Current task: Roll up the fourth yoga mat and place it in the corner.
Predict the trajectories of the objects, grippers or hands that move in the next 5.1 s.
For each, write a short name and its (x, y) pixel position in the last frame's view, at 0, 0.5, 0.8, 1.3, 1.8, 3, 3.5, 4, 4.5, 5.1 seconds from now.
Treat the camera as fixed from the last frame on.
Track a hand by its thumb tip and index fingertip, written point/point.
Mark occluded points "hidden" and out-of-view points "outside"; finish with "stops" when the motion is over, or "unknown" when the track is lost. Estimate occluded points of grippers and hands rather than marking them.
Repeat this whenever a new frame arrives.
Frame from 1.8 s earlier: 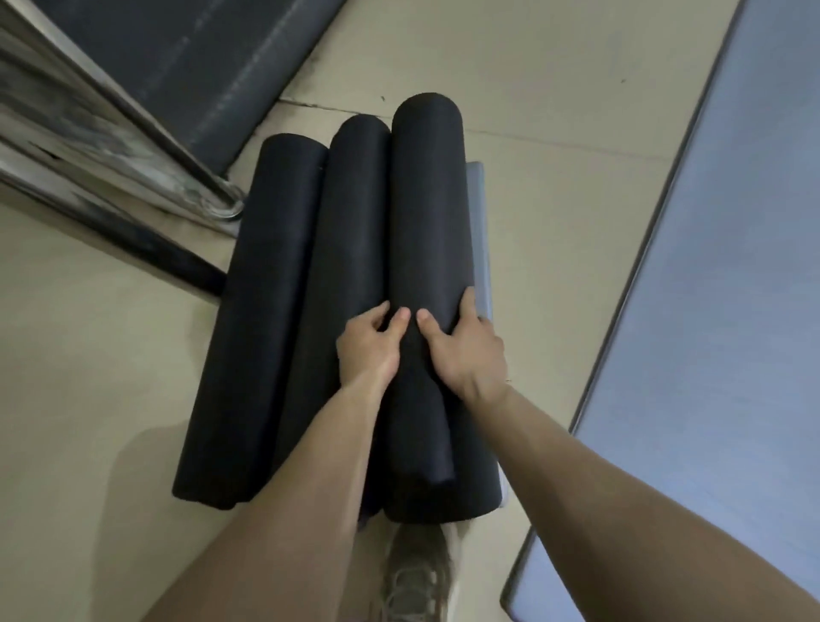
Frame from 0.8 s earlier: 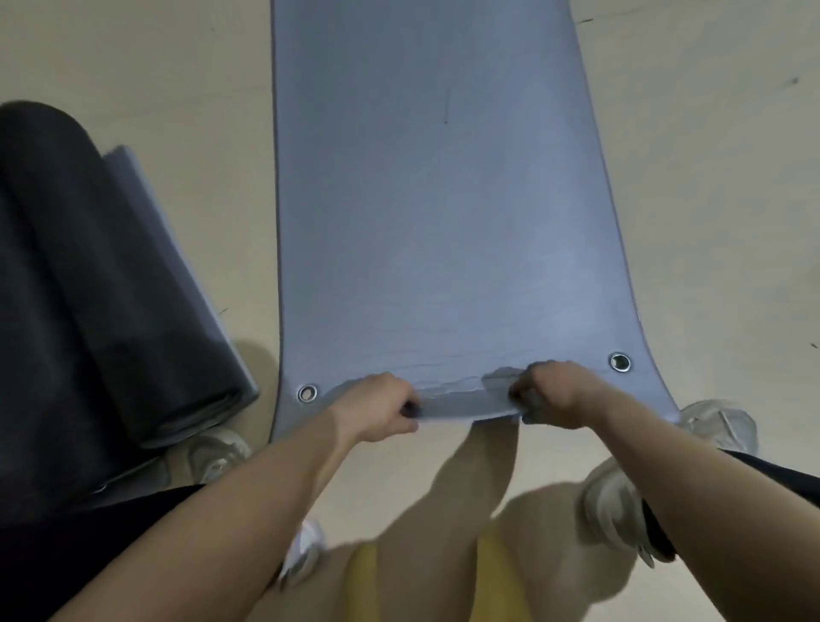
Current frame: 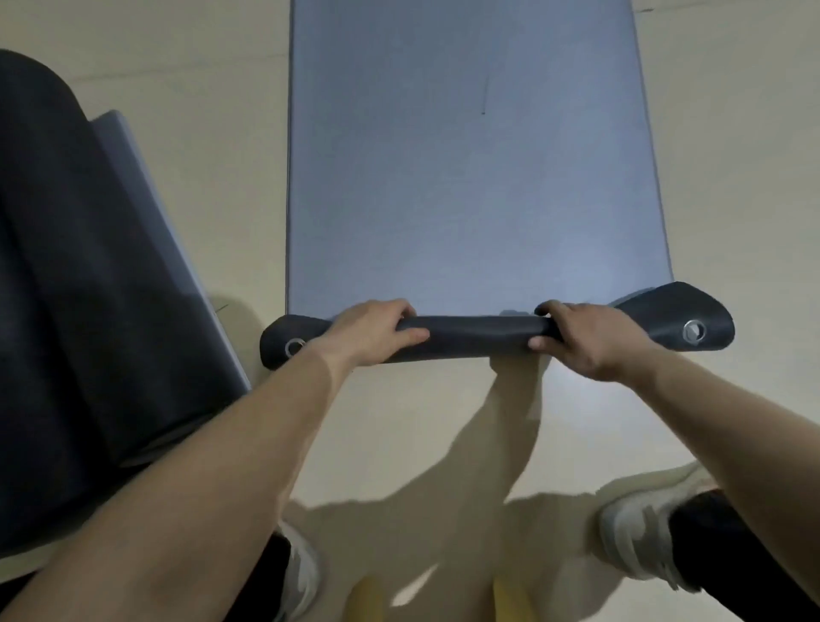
black and blue-gray yoga mat: (480, 257) (486, 262) (481, 264) (481, 253) (473, 274) (467, 272) (471, 243) (471, 286) (475, 236) (468, 277)
left hand: (423, 330)/(407, 318) (437, 312)/(437, 244) (411, 298)/(417, 252) (415, 309)/(393, 228) (421, 322)/(410, 247) (410, 299)/(410, 245) (401, 267)/(389, 174) (399, 304)/(385, 227) (394, 262)/(382, 164) (398, 333)/(376, 225)
right hand: (532, 338)/(544, 315) (510, 329)/(528, 262) (517, 294)/(505, 255) (488, 293)/(501, 210) (517, 306)/(490, 254) (510, 333)/(509, 227) (509, 253)/(507, 178) (488, 340)/(503, 228) (495, 246)/(493, 164) (491, 307)/(499, 192)

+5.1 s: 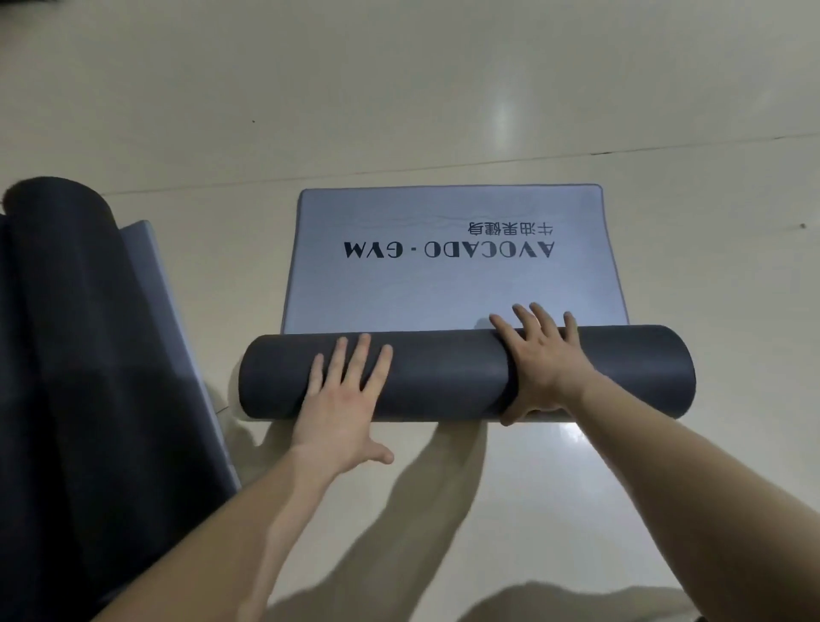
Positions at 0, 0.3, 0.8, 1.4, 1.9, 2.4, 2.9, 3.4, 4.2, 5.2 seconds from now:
black and blue-gray yoga mat: (464, 365) (460, 333) (474, 359) (462, 405) (383, 379) (366, 374) (387, 371) (387, 377) (388, 382) (327, 431)
left hand: (402, 445)/(383, 340) (403, 377)/(390, 294) (415, 389)/(402, 299) (384, 437)/(390, 336) (347, 364)/(352, 380) (369, 385)/(338, 378) (415, 382)/(392, 396) (262, 305)/(174, 283) (250, 317)/(155, 302) (306, 410)/(265, 402)
right hand: (492, 420)/(495, 310) (503, 381)/(494, 298) (503, 429)/(512, 315) (483, 465)/(481, 365) (361, 416)/(405, 363) (358, 409)/(425, 362) (412, 402)/(423, 372) (445, 418)/(529, 363) (525, 403)/(601, 389) (312, 469)/(363, 428)

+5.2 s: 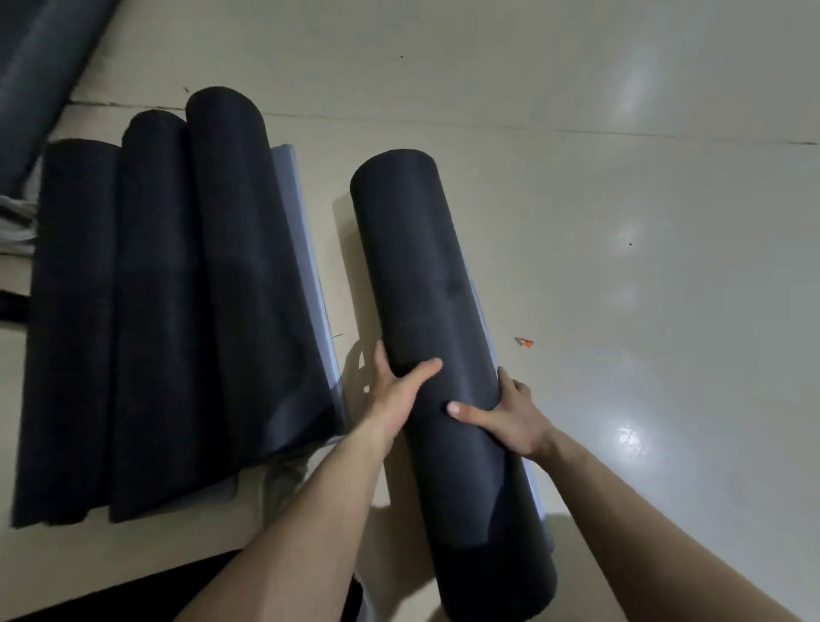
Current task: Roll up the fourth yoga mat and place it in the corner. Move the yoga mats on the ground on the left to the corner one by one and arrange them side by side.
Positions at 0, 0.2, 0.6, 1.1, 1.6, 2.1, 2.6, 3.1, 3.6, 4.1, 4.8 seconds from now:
black and blue-gray yoga mat: (448, 378) (450, 379) (522, 293) outside hidden hidden hidden outside outside outside outside
left hand: (442, 353)/(389, 338) (440, 371)/(410, 375) (529, 250)/(509, 252) unknown
right hand: (439, 409)/(473, 385) (443, 411)/(476, 390) (550, 254)/(555, 279) unknown

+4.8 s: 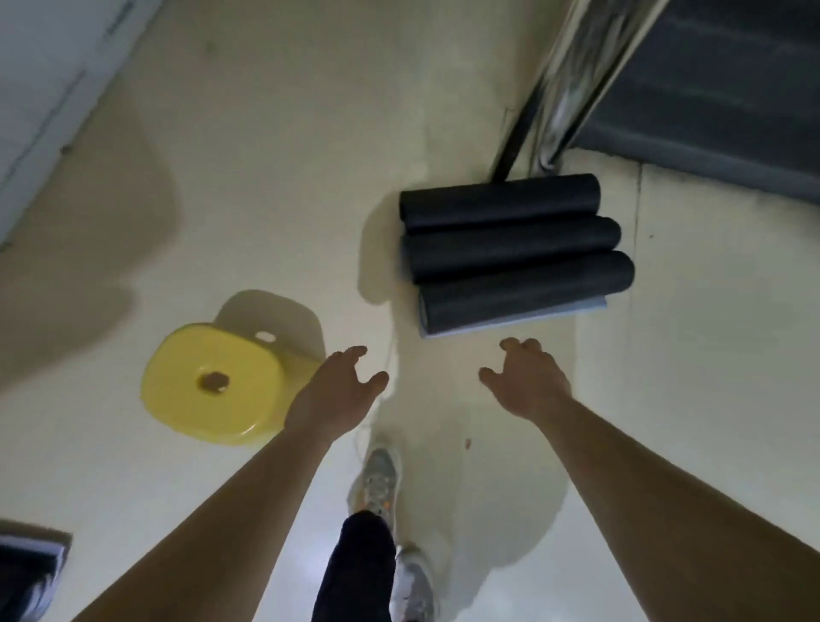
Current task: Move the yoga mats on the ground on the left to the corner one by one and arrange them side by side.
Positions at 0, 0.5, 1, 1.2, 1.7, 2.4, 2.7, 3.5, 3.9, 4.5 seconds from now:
black and blue-gray yoga mat: (525, 292) (525, 292) (532, 288) (530, 289) (514, 295) (522, 318) (516, 322) (454, 359) (247, 498) (28, 519)
left hand: (380, 372)/(362, 346) (485, 307)/(464, 296) (452, 284)/(422, 301) (452, 281)/(422, 298) (471, 272)/(456, 268) (515, 302)/(480, 305) (505, 296)/(478, 302) (473, 350)/(444, 359) (193, 617)/(191, 599) outside
right hand: (482, 365)/(505, 339) (599, 301)/(623, 292) (613, 261)/(628, 269) (608, 261)/(633, 258) (583, 280)/(600, 305) (548, 302)/(534, 329) (538, 303)/(525, 326) (471, 339)/(486, 335) (160, 583)/(213, 476) outside

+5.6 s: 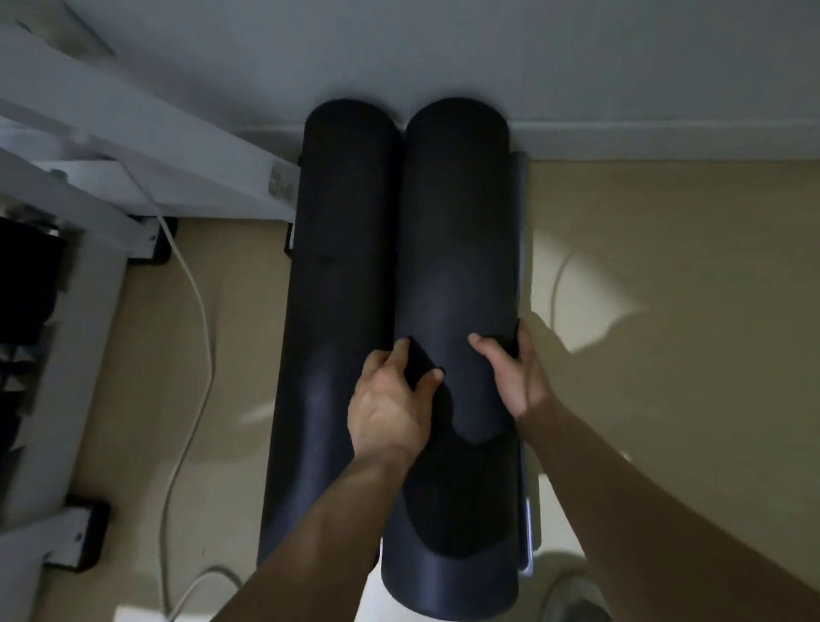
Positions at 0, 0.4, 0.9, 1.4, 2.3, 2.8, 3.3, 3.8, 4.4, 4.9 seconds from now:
left hand: (432, 365)/(401, 334) (406, 513)/(372, 449) unknown
right hand: (464, 330)/(499, 313) (595, 430)/(632, 393) unknown

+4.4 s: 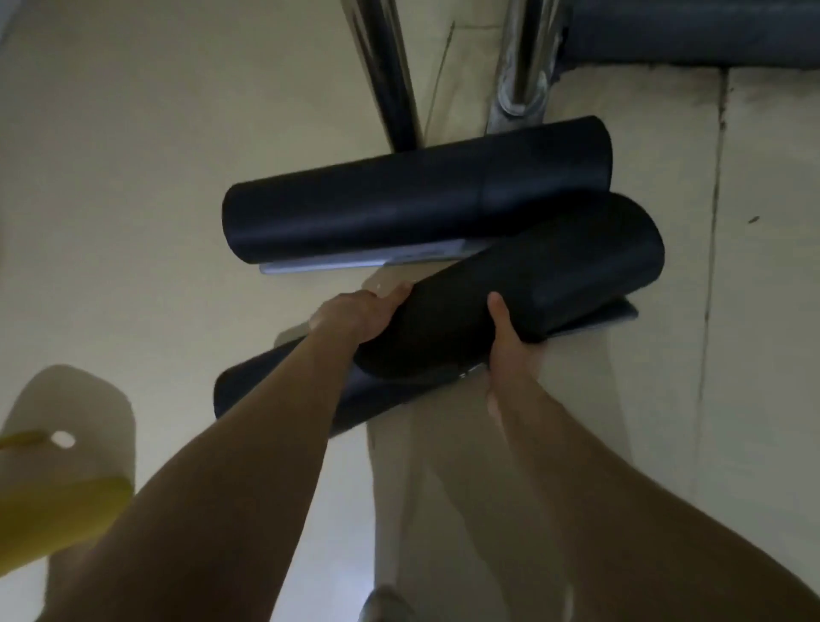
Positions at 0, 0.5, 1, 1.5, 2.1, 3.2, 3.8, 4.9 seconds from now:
black and blue-gray yoga mat: (442, 321) (479, 395) (489, 390) (469, 390) (439, 392) (340, 471) outside (21, 479)
left hand: (407, 281)/(372, 306) (491, 419)/(441, 376) (334, 501)/(255, 560) (329, 493)/(255, 523) (505, 415)/(479, 319) outside unknown
right hand: (485, 289)/(517, 319) (471, 441)/(503, 438) (596, 283)/(656, 251) (547, 294)/(637, 246) (515, 428)/(517, 430) outside/(77, 491) unknown

